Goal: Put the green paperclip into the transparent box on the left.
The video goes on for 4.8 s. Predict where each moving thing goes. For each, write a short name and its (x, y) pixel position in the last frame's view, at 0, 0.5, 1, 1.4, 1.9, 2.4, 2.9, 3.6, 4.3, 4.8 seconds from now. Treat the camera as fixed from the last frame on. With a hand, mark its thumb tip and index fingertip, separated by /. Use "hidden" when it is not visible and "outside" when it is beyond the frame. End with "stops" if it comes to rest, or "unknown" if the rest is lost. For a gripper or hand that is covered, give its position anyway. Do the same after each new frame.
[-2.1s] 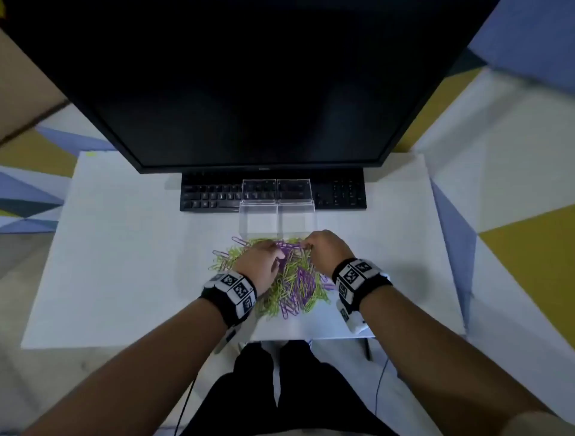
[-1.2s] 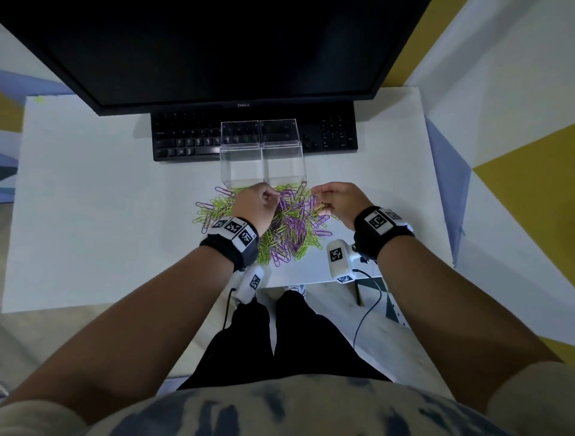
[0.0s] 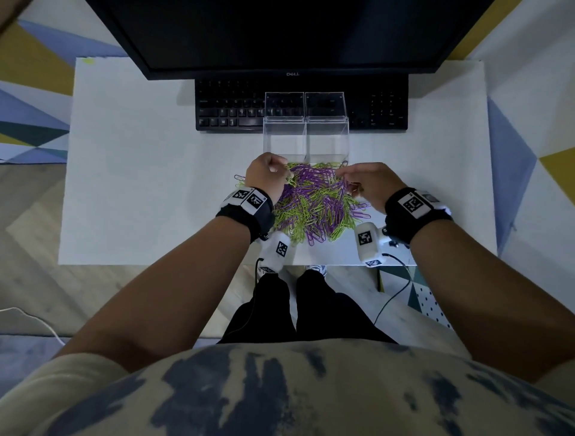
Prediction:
small bunch of green paperclips: (289, 175) hidden hidden hidden (264, 178) (255, 178) (246, 178) (260, 163) (276, 146) (276, 146)
small bunch of green paperclips: hidden hidden (334, 187) hidden hidden hidden (307, 171) (330, 162) (279, 140) hidden
left hand: (281, 170)/(288, 167) (273, 168)/(275, 172) (282, 182)/(286, 175) (322, 182)/(314, 194) (273, 177)/(272, 175) (263, 184)/(265, 183) (259, 178)/(258, 183) (285, 130)/(290, 128) (232, 172)/(241, 169) (248, 174)/(252, 177)
right hand: (349, 178)/(337, 177) (307, 180)/(300, 175) (328, 181)/(317, 177) (321, 177)/(312, 167) (301, 176)/(291, 173) (290, 172)/(278, 166) (294, 176)/(293, 176) (320, 151)/(316, 152) (288, 137)/(274, 139) (289, 172)/(274, 167)

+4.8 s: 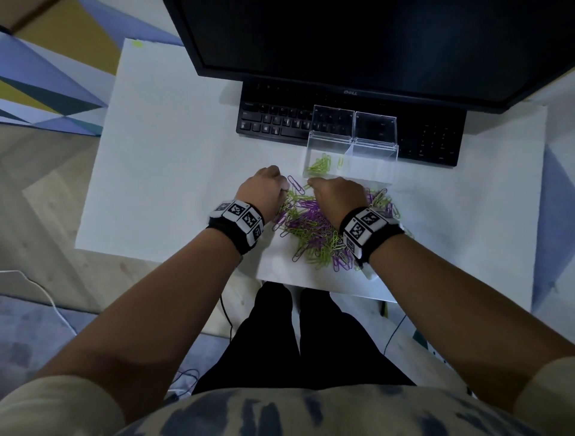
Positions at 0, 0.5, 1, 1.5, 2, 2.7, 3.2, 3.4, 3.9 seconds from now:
small bunch of green paperclips: hidden hidden hidden hidden (270, 176) (272, 180) (273, 183) (274, 164) hidden
small bunch of green paperclips: hidden hidden hidden (332, 203) (338, 197) (345, 187) (323, 157) hidden hidden
left hand: (283, 186)/(285, 189) (274, 186)/(272, 185) (287, 188)/(291, 187) (293, 189)/(291, 189) (280, 177)/(282, 180) (290, 202)/(290, 200) (285, 186)/(282, 190) (287, 166)/(290, 169) (330, 129)/(335, 132)
right hand: (325, 190)/(309, 182) (324, 196)/(324, 193) (302, 199)/(307, 200) (328, 194)/(328, 196) (332, 193)/(325, 179) (327, 196)/(333, 197) (335, 151)/(320, 151) (343, 153)/(329, 151) (351, 207)/(338, 197)

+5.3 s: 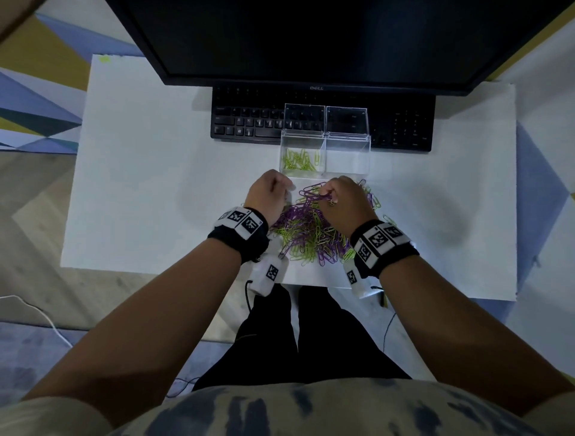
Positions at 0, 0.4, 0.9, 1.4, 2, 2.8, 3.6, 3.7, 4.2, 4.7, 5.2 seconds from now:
small bunch of green paperclips: hidden (335, 199) (349, 201) (356, 199) (329, 181) (291, 157) hidden hidden hidden hidden hidden
small bunch of green paperclips: hidden hidden hidden hidden hidden hidden hidden hidden (229, 194) (249, 203) hidden
left hand: (277, 181)/(289, 187) (311, 208)/(308, 202) (318, 199)/(320, 195) (318, 200)/(315, 200) (300, 152)/(298, 152) (241, 201)/(247, 196) (246, 196)/(244, 197) (243, 191)/(243, 194) (226, 188)/(235, 187) (246, 204)/(245, 198) (251, 204)/(246, 200)
right hand: (325, 199)/(322, 194) (327, 201)/(326, 205) (349, 189)/(340, 183) (337, 202)/(343, 202) (340, 192)/(339, 197) (300, 157)/(290, 153) (301, 195)/(299, 198) (301, 195)/(298, 196) (284, 188)/(284, 195) (281, 204)/(283, 208) (263, 199)/(269, 196)

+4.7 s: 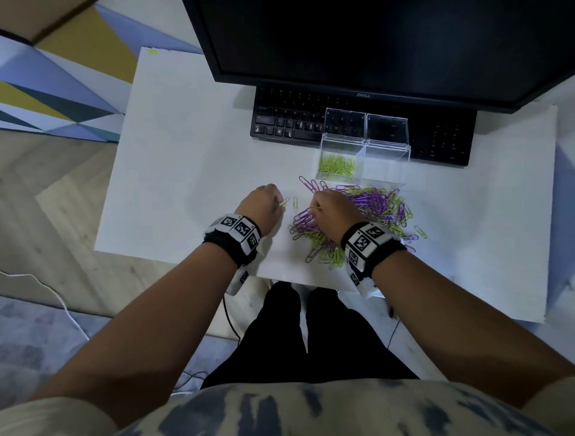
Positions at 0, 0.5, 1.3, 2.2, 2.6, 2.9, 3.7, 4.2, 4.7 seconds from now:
small bunch of green paperclips: (282, 203) hidden hidden (290, 201) (300, 165) hidden hidden hidden hidden
small bunch of green paperclips: hidden hidden (341, 204) hidden hidden (381, 184) (339, 158) hidden hidden
left hand: (279, 204)/(278, 197) (284, 204)/(279, 200) (308, 213)/(300, 217) (305, 207)/(301, 206) (320, 162)/(319, 168) (335, 144)/(337, 149) (299, 168)/(304, 167) (289, 214)/(291, 214) (292, 196)/(291, 190)
right hand: (314, 206)/(315, 211) (297, 200)/(302, 198) (340, 196)/(328, 201) (319, 239)/(317, 229) (331, 231)/(326, 230) (359, 186)/(359, 189) (344, 158)/(332, 152) (318, 208)/(319, 209) (341, 197)/(344, 203)

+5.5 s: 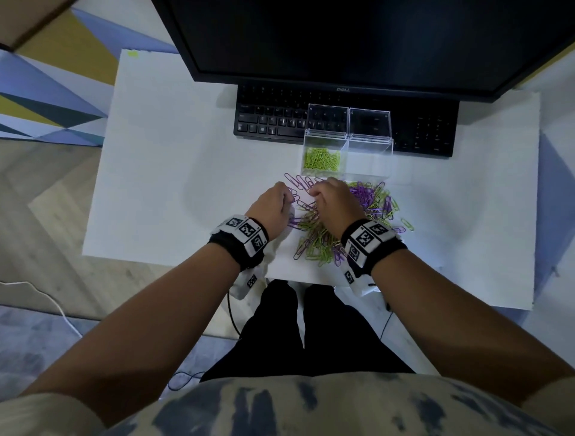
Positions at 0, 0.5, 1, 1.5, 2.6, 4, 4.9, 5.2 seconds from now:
small bunch of green paperclips: hidden hidden (352, 191) (342, 201) (340, 191) (340, 197) hidden hidden
left hand: (287, 195)/(289, 199) (283, 201)/(287, 203) (299, 205)/(298, 201) (297, 208)/(294, 201) (283, 204)/(285, 200) (281, 204)/(293, 205) (296, 217)/(295, 213) (290, 203)/(291, 202)
right hand: (322, 198)/(312, 194) (327, 202)/(323, 204) (343, 189)/(339, 189) (342, 194)/(333, 197) (327, 194)/(328, 196) (332, 195)/(325, 198) (315, 229)/(308, 230) (320, 211)/(320, 212)

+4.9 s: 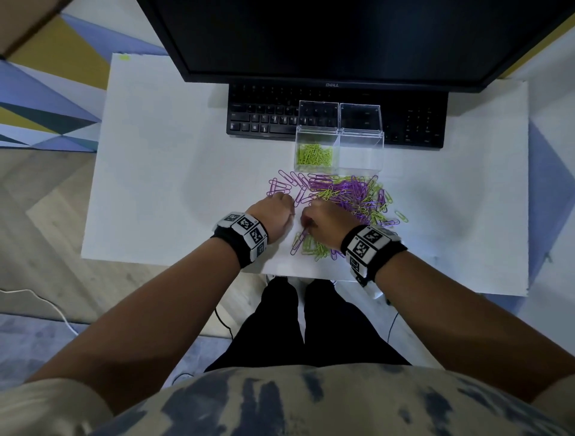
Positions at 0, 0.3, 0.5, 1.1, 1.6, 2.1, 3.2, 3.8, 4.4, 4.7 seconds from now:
small bunch of green paperclips: hidden hidden hidden hidden (322, 177) (315, 146) hidden hidden hidden hidden
small bunch of green paperclips: hidden hidden hidden hidden hidden hidden (341, 225) (339, 199) (336, 169) (322, 148)
left hand: (291, 213)/(291, 209) (285, 200)/(285, 198) (277, 193)/(288, 194) (292, 235)/(290, 230) (290, 217)/(290, 216) (296, 187)/(293, 187) (299, 224)/(303, 225) (291, 228)/(292, 225) (314, 232)/(310, 227) (308, 232)/(304, 230)
right hand: (311, 225)/(304, 226) (314, 206)/(315, 207) (319, 202)/(317, 200) (312, 215)/(312, 218) (324, 169)/(320, 170) (326, 140)/(313, 139) (337, 229)/(329, 227) (321, 243)/(324, 241) (336, 169)/(336, 171) (322, 145)/(320, 147)

